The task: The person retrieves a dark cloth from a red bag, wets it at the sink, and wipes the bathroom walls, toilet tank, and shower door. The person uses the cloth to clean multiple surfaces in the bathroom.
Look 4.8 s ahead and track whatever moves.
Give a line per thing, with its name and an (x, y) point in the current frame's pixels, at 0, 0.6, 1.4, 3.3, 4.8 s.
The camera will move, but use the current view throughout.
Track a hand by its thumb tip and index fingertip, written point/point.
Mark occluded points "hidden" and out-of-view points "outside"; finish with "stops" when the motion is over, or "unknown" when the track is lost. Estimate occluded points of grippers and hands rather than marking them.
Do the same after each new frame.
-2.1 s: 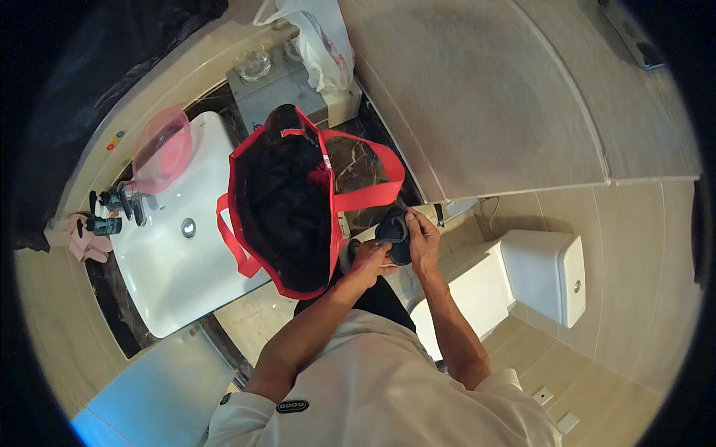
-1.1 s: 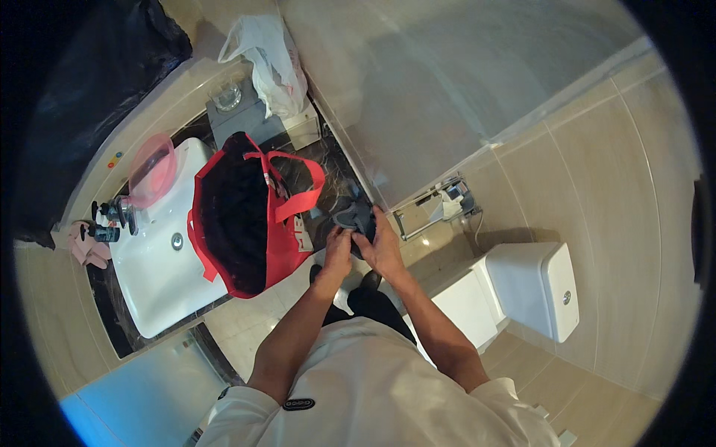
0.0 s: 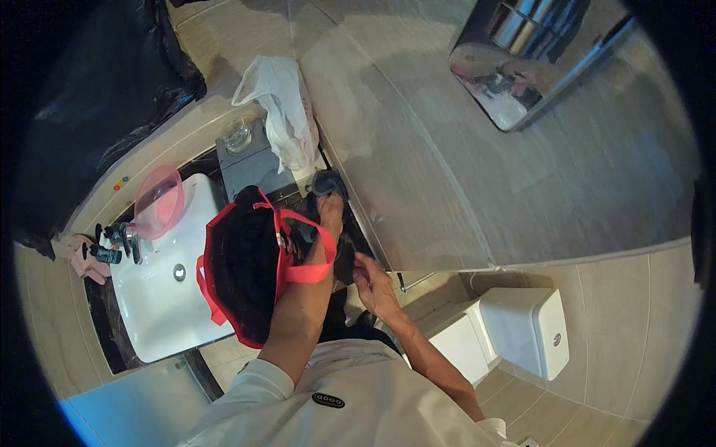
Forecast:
dark gray cleaning cloth: (329, 186) (379, 273) (397, 254) (568, 153) (473, 151)
left hand: (333, 193)/(333, 186) (386, 283)/(386, 271) (419, 271)/(394, 233) (595, 264)/(657, 206) (477, 169)/(456, 114)
right hand: (357, 275)/(356, 255) (393, 291)/(390, 286) (435, 264)/(434, 260) (642, 229)/(650, 217) (483, 263)/(519, 234)

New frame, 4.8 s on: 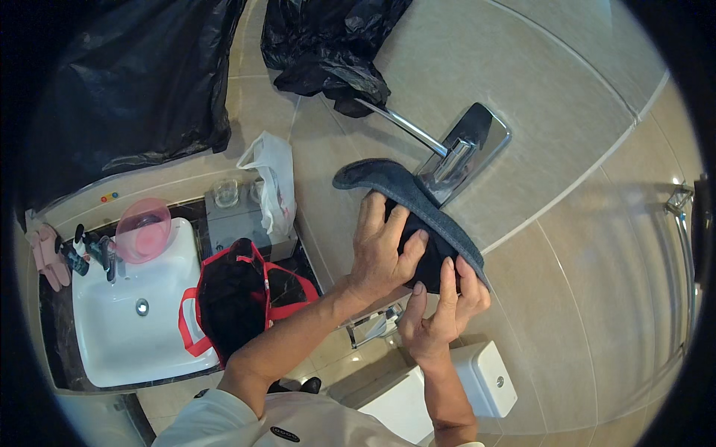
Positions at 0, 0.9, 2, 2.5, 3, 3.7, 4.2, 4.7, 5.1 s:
dark gray cleaning cloth: (420, 221) (360, 186) (325, 215) (401, 239) (501, 184) (428, 253) (416, 272) (368, 309) (372, 312)
left hand: (421, 232)/(411, 201) (368, 196)/(359, 166) (326, 224)/(330, 216) (407, 281)/(414, 254) (500, 242)/(534, 212) (428, 268)/(444, 253) (392, 288)/(417, 273) (349, 332)/(362, 316) (350, 334)/(361, 317)
right hand: (427, 288)/(447, 261) (345, 244)/(362, 205) (312, 236)/(320, 217) (397, 308)/(421, 280) (515, 238)/(545, 209) (436, 259)/(470, 237) (425, 270)/(445, 257) (351, 303)/(369, 295) (360, 300)/(365, 297)

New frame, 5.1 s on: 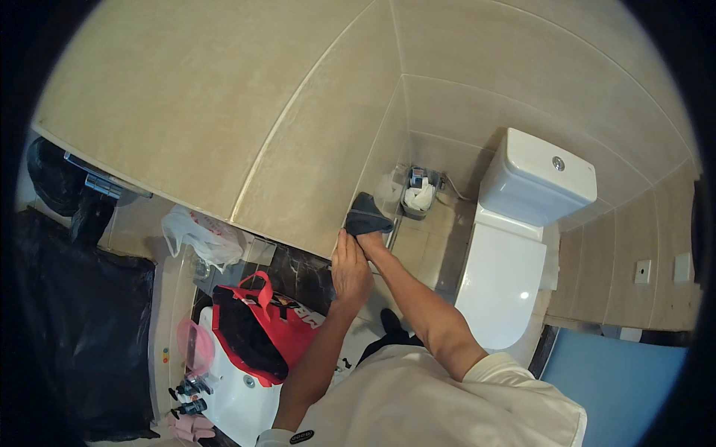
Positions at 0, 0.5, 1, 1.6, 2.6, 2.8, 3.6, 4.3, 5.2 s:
dark gray cleaning cloth: (365, 219) (362, 248) (398, 228) (390, 220) (394, 256) (394, 258) (367, 268) (398, 231) (367, 181)
left hand: (361, 259)/(353, 238) (367, 288)/(360, 266) (393, 264)/(390, 239) (388, 251)/(388, 232) (385, 279)/(385, 256) (393, 281)/(396, 266) (361, 292)/(362, 280) (406, 259)/(409, 249) (368, 238)/(369, 222)
right hand: (348, 220)/(354, 211) (354, 245)/(357, 241) (388, 237)/(392, 226) (390, 226)/(389, 226) (394, 256)/(382, 254) (399, 263)/(387, 263) (363, 269)/(357, 272) (403, 230)/(394, 234) (369, 194)/(362, 174)

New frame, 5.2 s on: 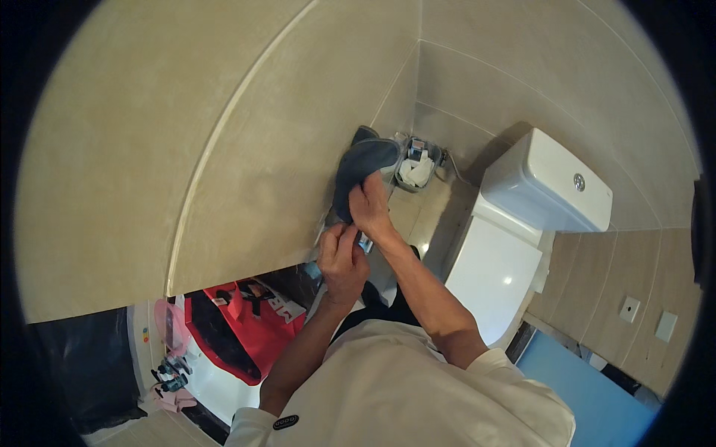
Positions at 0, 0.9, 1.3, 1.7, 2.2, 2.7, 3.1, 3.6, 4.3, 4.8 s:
dark gray cleaning cloth: (358, 170) (349, 174) (287, 181) (231, 102) (318, 4) (202, 128) hidden hidden (360, 75) (357, 31)
left hand: (351, 241)/(354, 224) (328, 238)/(333, 230) (293, 287)/(284, 278) (294, 254)/(256, 238) (342, 113)/(332, 71) (289, 236)/(224, 231) (176, 222)/(53, 234) unknown
right hand: (359, 185)/(353, 159) (351, 177)/(360, 166) (285, 212)/(271, 186) (201, 162)/(184, 103) (325, 2)/outside (185, 192)/(153, 192) unknown

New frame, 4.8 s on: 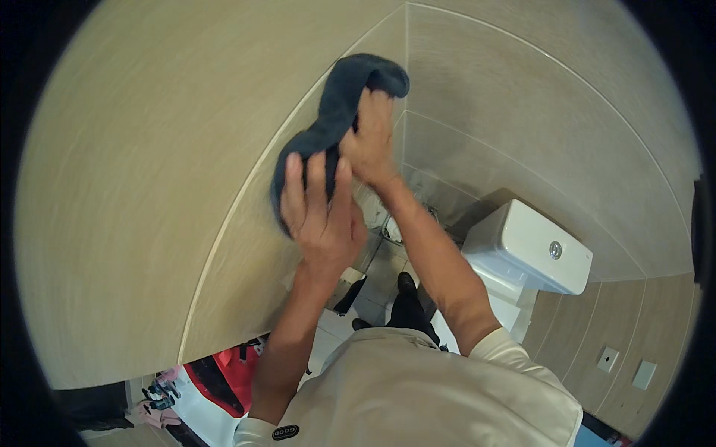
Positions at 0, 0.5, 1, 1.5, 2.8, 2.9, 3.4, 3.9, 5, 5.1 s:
dark gray cleaning cloth: (332, 129) (372, 161) (338, 213) (379, 142) (358, 227) (365, 217) (395, 146) (491, 133) (554, 127) (557, 126)
left hand: (339, 197)/(341, 160) (376, 200)/(381, 176) (338, 266)/(337, 242) (379, 190)/(386, 165) (364, 254)/(367, 236) (370, 243)/(373, 225) (397, 185)/(395, 162) (467, 163)/(465, 126) (541, 134)/(541, 96) (545, 137)/(548, 99)
right hand: (334, 116)/(347, 88) (377, 160)/(379, 153) (337, 223)/(352, 196) (381, 144)/(389, 134) (364, 224)/(359, 221) (371, 215)/(367, 212) (404, 136)/(403, 130) (502, 133)/(508, 129) (564, 141)/(574, 140) (567, 143)/(578, 142)

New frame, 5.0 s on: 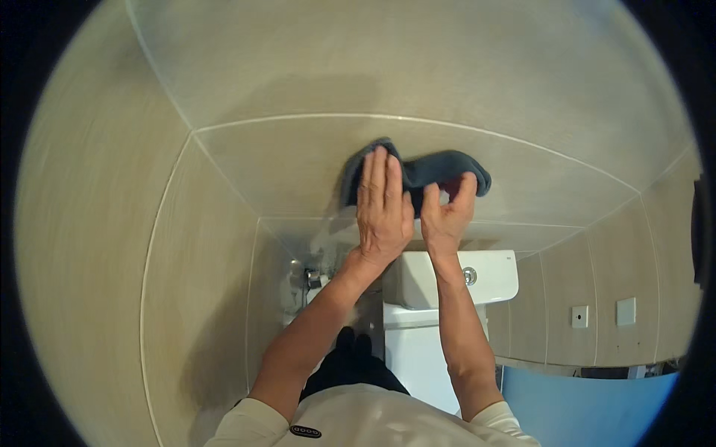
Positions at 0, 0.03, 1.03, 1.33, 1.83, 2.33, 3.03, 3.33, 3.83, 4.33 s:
dark gray cleaning cloth: (412, 177) (415, 174) (462, 152) (405, 140) (336, 99) (518, 163) (409, 207) (472, 211) (380, 225) (310, 235)
left hand: (399, 192)/(381, 155) (404, 193)/(389, 155) (436, 167)/(437, 131) (365, 142)/(346, 108) (309, 102)/(263, 80) (505, 174)/(530, 154) (395, 213)/(412, 198) (457, 225)/(479, 212) (372, 236)/(376, 217) (297, 235)/(280, 224)
right hand: (430, 182)/(442, 175) (435, 183)/(448, 175) (493, 164)/(521, 143) (431, 164)/(454, 128) (381, 125)/(401, 83) (523, 180)/(542, 180) (427, 217)/(446, 218) (482, 225)/(494, 220) (390, 230)/(400, 231) (325, 236)/(335, 236)

